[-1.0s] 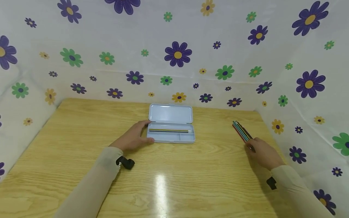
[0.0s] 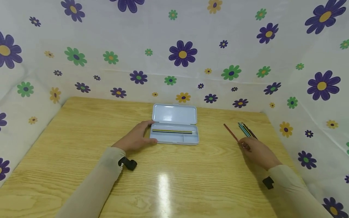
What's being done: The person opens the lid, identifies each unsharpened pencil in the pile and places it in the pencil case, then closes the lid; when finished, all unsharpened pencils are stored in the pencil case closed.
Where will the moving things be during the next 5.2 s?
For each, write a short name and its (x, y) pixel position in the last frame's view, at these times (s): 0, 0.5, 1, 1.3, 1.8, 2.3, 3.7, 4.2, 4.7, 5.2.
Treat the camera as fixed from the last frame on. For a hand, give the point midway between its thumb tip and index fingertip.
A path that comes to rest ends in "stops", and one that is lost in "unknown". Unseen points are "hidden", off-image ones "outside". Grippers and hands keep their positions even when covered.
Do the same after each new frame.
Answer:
red pencil: (236, 139) (235, 138) (226, 137) (223, 136) (219, 135) (218, 134) (207, 121) (178, 126) (171, 128) (171, 129)
right hand: (239, 146) (241, 148) (235, 146) (232, 144) (228, 140) (227, 139) (218, 129) (192, 129) (185, 129) (184, 130)

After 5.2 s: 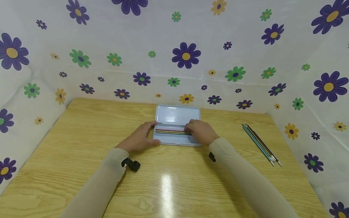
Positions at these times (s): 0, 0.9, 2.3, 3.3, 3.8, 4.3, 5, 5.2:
teal pencil: (257, 145) (257, 145) (257, 144) (244, 143) (244, 144) (241, 145) (239, 144) (238, 144)
right hand: (187, 131) (214, 140) (257, 151) (251, 150) (253, 152) (252, 152) (249, 150) (248, 150)

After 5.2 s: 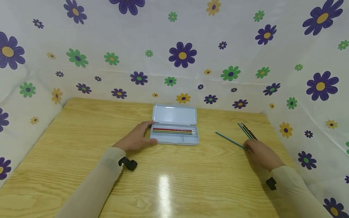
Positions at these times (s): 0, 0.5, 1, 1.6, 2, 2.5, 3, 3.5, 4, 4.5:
teal pencil: (233, 142) (229, 137) (205, 129) (178, 125) (173, 128) stops
right hand: (244, 148) (239, 142) (217, 134) (192, 128) (184, 127) (185, 128) (186, 128) (208, 134) (246, 144) (252, 149)

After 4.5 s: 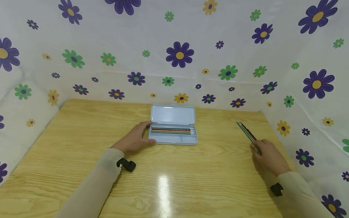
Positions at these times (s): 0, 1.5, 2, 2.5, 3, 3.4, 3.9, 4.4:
teal pencil: (251, 140) (234, 141) (233, 141) (231, 140) (227, 139) (227, 136) (226, 133) (212, 124)
right hand: (250, 148) (242, 147) (248, 150) (246, 149) (240, 147) (239, 146) (239, 142) (228, 134)

